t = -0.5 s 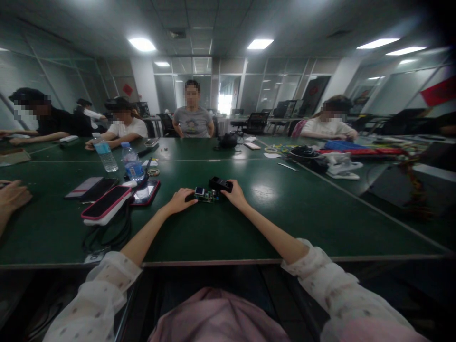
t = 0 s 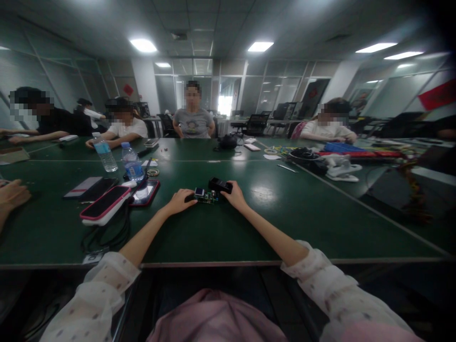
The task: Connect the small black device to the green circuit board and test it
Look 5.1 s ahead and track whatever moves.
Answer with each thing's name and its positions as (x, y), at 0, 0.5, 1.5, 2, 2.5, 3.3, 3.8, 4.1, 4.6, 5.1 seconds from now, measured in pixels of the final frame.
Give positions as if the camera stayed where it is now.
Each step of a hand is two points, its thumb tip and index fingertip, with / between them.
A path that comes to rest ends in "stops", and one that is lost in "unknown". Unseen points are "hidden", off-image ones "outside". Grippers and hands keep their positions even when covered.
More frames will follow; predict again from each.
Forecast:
small black device casing: (221, 185) (216, 182) (209, 191) (206, 196) (205, 197) (204, 198) (204, 198) (204, 198) (204, 196) (204, 194)
right hand: (222, 192)/(227, 183) (218, 190)/(223, 179) (212, 197)/(213, 185) (211, 204)/(211, 191) (210, 207)/(210, 192) (210, 204)/(209, 193) (210, 203)/(209, 193) (210, 204)/(209, 193) (210, 201)/(209, 193) (211, 198)/(211, 190)

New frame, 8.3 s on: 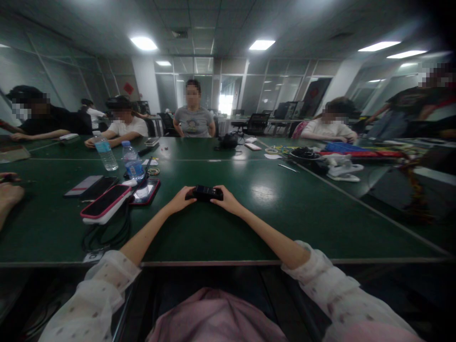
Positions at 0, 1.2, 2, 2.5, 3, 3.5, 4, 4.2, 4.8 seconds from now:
small black device casing: (207, 193) (221, 182) (217, 181) (212, 186) (211, 187) (206, 193) stops
right hand: (213, 201)/(214, 189) (222, 189)/(228, 181) (219, 188)/(223, 178) (215, 193)/(218, 183) (214, 194)/(217, 183) (212, 201)/(214, 189) (213, 205)/(211, 193) stops

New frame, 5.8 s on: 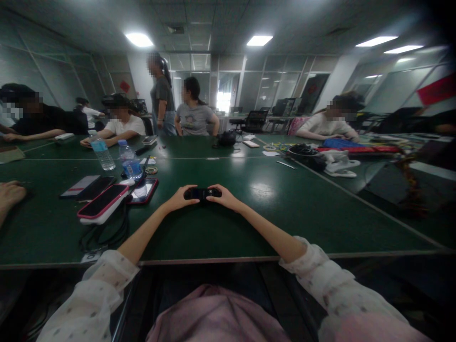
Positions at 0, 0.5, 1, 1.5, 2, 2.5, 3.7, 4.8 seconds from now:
small black device casing: (203, 193) (206, 190) (208, 188) (222, 180) (220, 184) (220, 182) (203, 193) (202, 194)
right hand: (209, 198)/(208, 189) (211, 191)/(213, 189) (210, 195)/(213, 185) (223, 185)/(229, 178) (220, 190)/(226, 180) (222, 188)/(226, 179) (210, 202)/(208, 189) (209, 197)/(209, 190)

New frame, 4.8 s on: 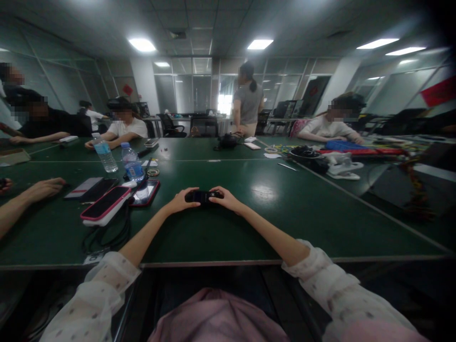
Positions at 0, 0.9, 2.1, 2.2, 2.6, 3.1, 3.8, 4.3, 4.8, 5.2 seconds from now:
small black device casing: (204, 197) (204, 194) (206, 195) (206, 195) (207, 193) (223, 181) (220, 186) (210, 186) (209, 191) (208, 192)
left hand: (198, 204)/(198, 189) (197, 197)/(199, 187) (198, 201)/(198, 191) (197, 200)/(197, 190) (193, 197)/(196, 189) stops
right hand: (211, 199)/(210, 192) (212, 197)/(211, 189) (213, 193)/(212, 192) (211, 195)/(211, 190) (211, 201)/(211, 189) (224, 187)/(228, 179) (222, 194)/(224, 183) (213, 193)/(217, 181) (212, 199)/(215, 187) (212, 201)/(214, 190)

